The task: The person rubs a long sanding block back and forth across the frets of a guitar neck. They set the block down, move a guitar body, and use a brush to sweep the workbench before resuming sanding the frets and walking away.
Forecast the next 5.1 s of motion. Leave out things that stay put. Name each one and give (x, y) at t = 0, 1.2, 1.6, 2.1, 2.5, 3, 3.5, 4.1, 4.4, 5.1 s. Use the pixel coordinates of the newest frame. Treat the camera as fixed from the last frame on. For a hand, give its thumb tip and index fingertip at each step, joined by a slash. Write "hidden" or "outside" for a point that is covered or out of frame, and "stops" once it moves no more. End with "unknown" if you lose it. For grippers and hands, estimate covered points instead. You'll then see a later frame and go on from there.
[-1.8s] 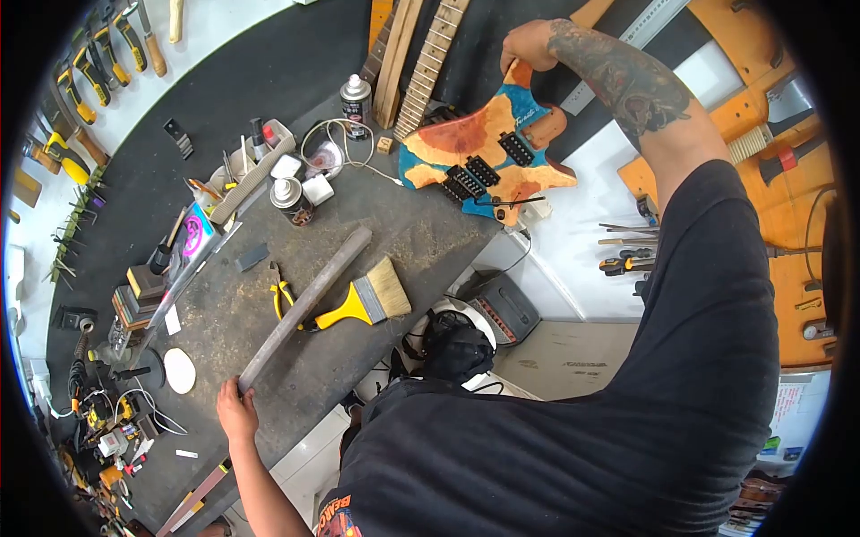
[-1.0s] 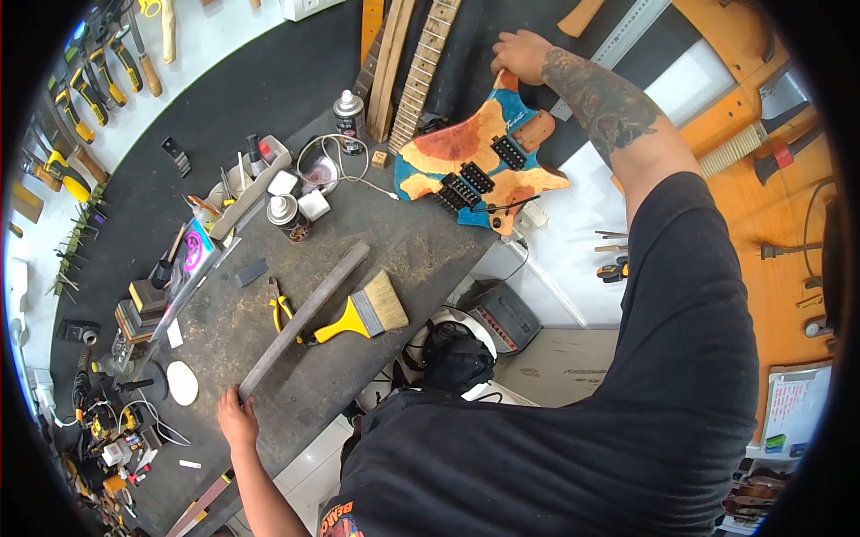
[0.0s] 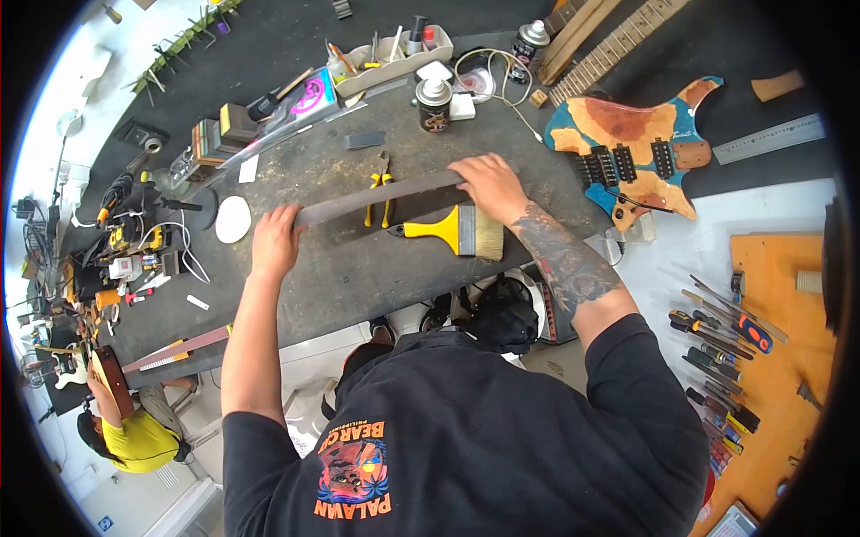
grey sanding beam: (379, 195) (416, 142) stops
yellow-handled pliers: (380, 188) (390, 185) (398, 185) stops
yellow-handled paintbrush: (454, 231) (477, 191) (507, 196) stops
long reddish-brown sanding block: (175, 349) (175, 349) (175, 349) (171, 350) (186, 347) (226, 333) (207, 338) stops
left hand: (302, 228)/(299, 207) (403, 220)/(379, 197) (216, 347)/(187, 314) (166, 371)/(158, 345) (167, 369)/(160, 343) (211, 352)/(202, 324) (182, 365)/(165, 335) (176, 360)/(169, 350) (176, 360)/(169, 350) (169, 361)/(163, 348)
right hand: (460, 188)/(453, 166) (476, 209)/(475, 190) (301, 312)/(293, 286) (186, 362)/(169, 344) (188, 352)/(181, 343) (257, 330)/(245, 318) (233, 343)/(220, 323) (242, 335)/(230, 321) (240, 336)/(228, 323) (227, 336)/(217, 323)

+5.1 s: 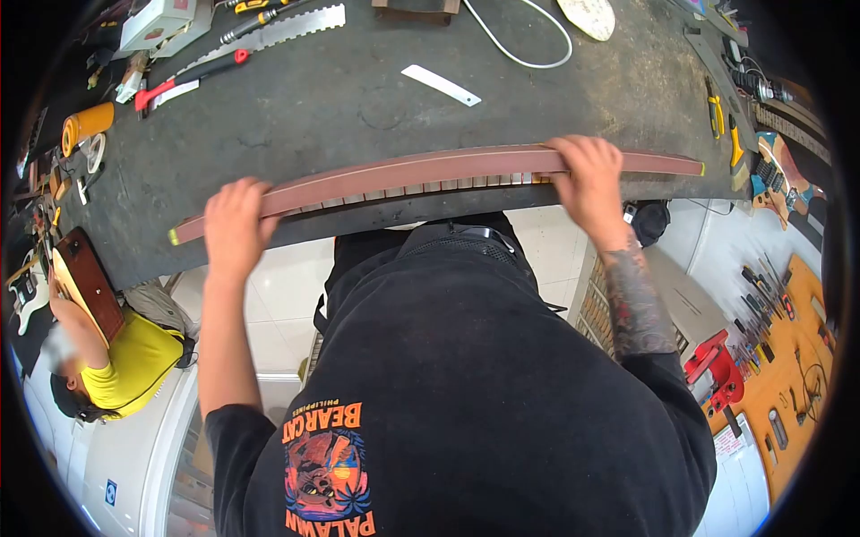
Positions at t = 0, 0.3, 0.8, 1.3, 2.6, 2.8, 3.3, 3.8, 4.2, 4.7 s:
long reddish-brown sanding block: (433, 166) (466, 166) (452, 165) (438, 183) (466, 179) (434, 181) (444, 159) (447, 205) (419, 231) (423, 203)
left hand: (272, 217)/(267, 188) (329, 207)/(325, 172) (316, 210)/(310, 177) (290, 229)/(287, 196) (337, 217)/(340, 186) (268, 230)/(265, 200) (279, 210)/(274, 182) (270, 246)/(273, 213) (266, 262)/(266, 237) (269, 252)/(269, 227)
right hand: (556, 172)/(553, 144) (597, 169)/(598, 143) (587, 168)/(589, 143) (571, 188)/(569, 161) (605, 186)/(604, 161) (558, 187)/(548, 160) (567, 163)/(560, 136) (588, 212)/(580, 187) (530, 246)/(522, 228) (527, 226)/(516, 208)

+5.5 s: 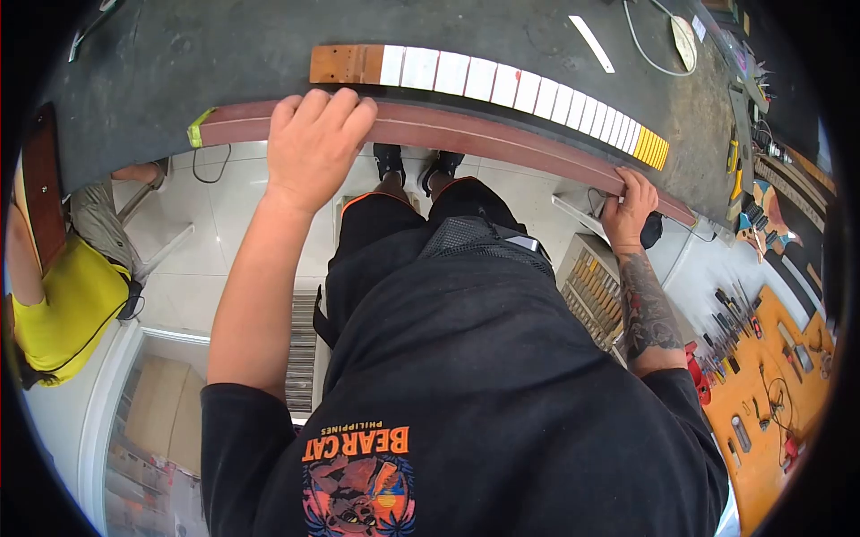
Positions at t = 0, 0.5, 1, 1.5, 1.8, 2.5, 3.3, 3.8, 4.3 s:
long reddish-brown sanding block: (481, 137) (472, 134) (537, 157) (591, 133) (592, 129) (602, 139) (581, 138) (577, 137) (573, 137)
left hand: (348, 126)/(368, 102) (347, 128)/(367, 104) (370, 142)/(395, 105) (411, 110)/(442, 70) (438, 108)/(470, 71) (460, 120)/(491, 81) (346, 116)/(374, 72) (323, 117)/(349, 69) (312, 112)/(338, 64)
right hand: (617, 193)/(617, 166) (616, 193)/(618, 168) (642, 209)/(646, 182) (663, 181)/(667, 157) (664, 176)/(671, 155) (669, 185)/(677, 163) (647, 176)/(649, 151) (643, 169)/(642, 144) (639, 163)/(636, 143)

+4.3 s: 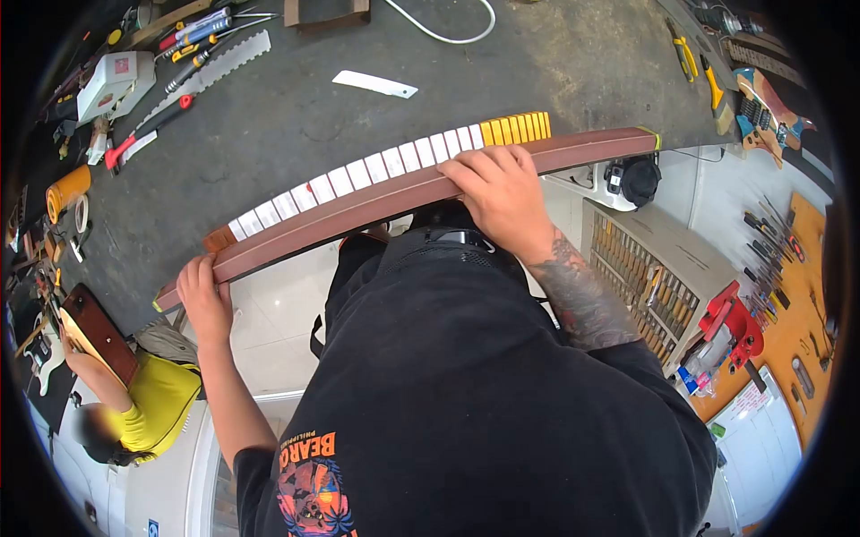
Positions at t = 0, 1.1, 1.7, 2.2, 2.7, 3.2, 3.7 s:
long reddish-brown sanding block: (387, 200) (403, 183) (423, 158) (408, 152) (414, 149) (398, 172) (373, 201)
left hand: (222, 278)/(214, 250) (253, 257)/(250, 239) (285, 226)/(277, 197) (266, 230)/(252, 201) (258, 226)/(246, 202) (270, 237)/(249, 215) (266, 262)/(249, 237)
right hand: (472, 182)/(452, 167) (527, 157)/(507, 136) (566, 137)/(547, 113) (540, 128)/(518, 107) (534, 127)/(513, 105) (532, 148)/(511, 126) (517, 163)/(495, 143)

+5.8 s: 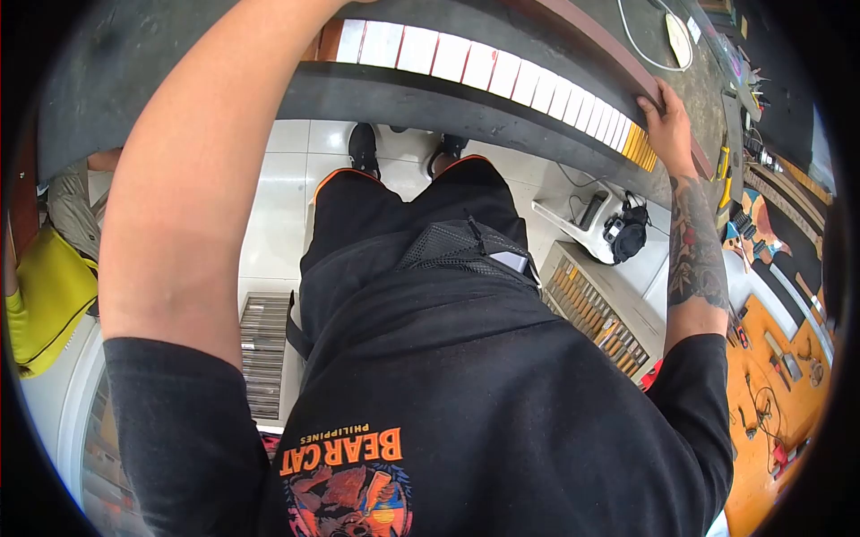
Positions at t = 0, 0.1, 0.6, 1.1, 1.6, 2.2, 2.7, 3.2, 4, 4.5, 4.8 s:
long reddish-brown sanding block: hidden (561, 12) (583, 28) (524, 108) (516, 100) (514, 102) (529, 105) (553, 111) (581, 137) (580, 132) (541, 122)

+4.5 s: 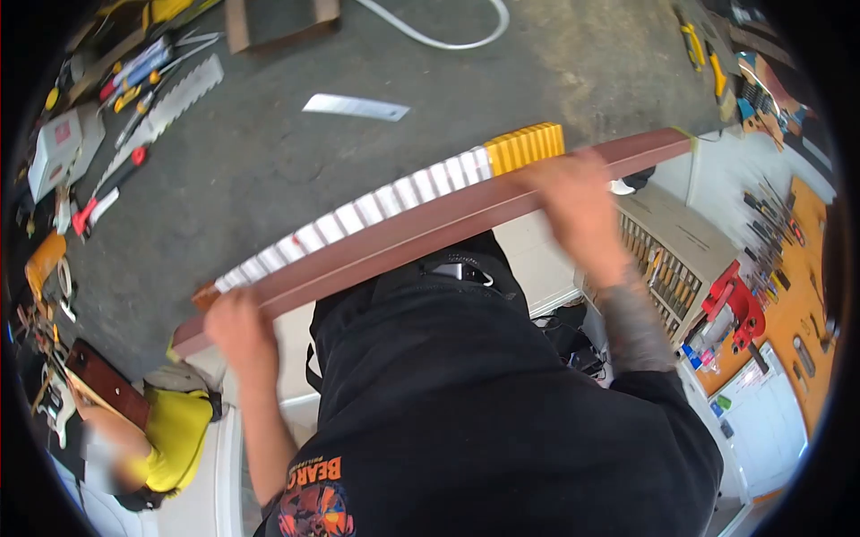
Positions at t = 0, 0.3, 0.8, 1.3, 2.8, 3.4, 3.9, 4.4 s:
long reddish-brown sanding block: (410, 234) (370, 250) (375, 238) (381, 228) (378, 229) (370, 248) (386, 239) (384, 240)
left hand: (258, 315)/(248, 287) (215, 343)/(201, 314) (223, 333)/(206, 305) (221, 322)/(205, 297) (228, 319)/(214, 294) (218, 335)/(202, 313) (223, 337)/(207, 313) (212, 336)/(197, 309)
right hand: (548, 195)/(524, 176) (459, 235)/(435, 209) (471, 216)/(444, 198) (484, 198)/(457, 181) (490, 196)/(465, 178) (453, 242)/(427, 222) (464, 234)/(441, 213) (456, 241)/(433, 215)

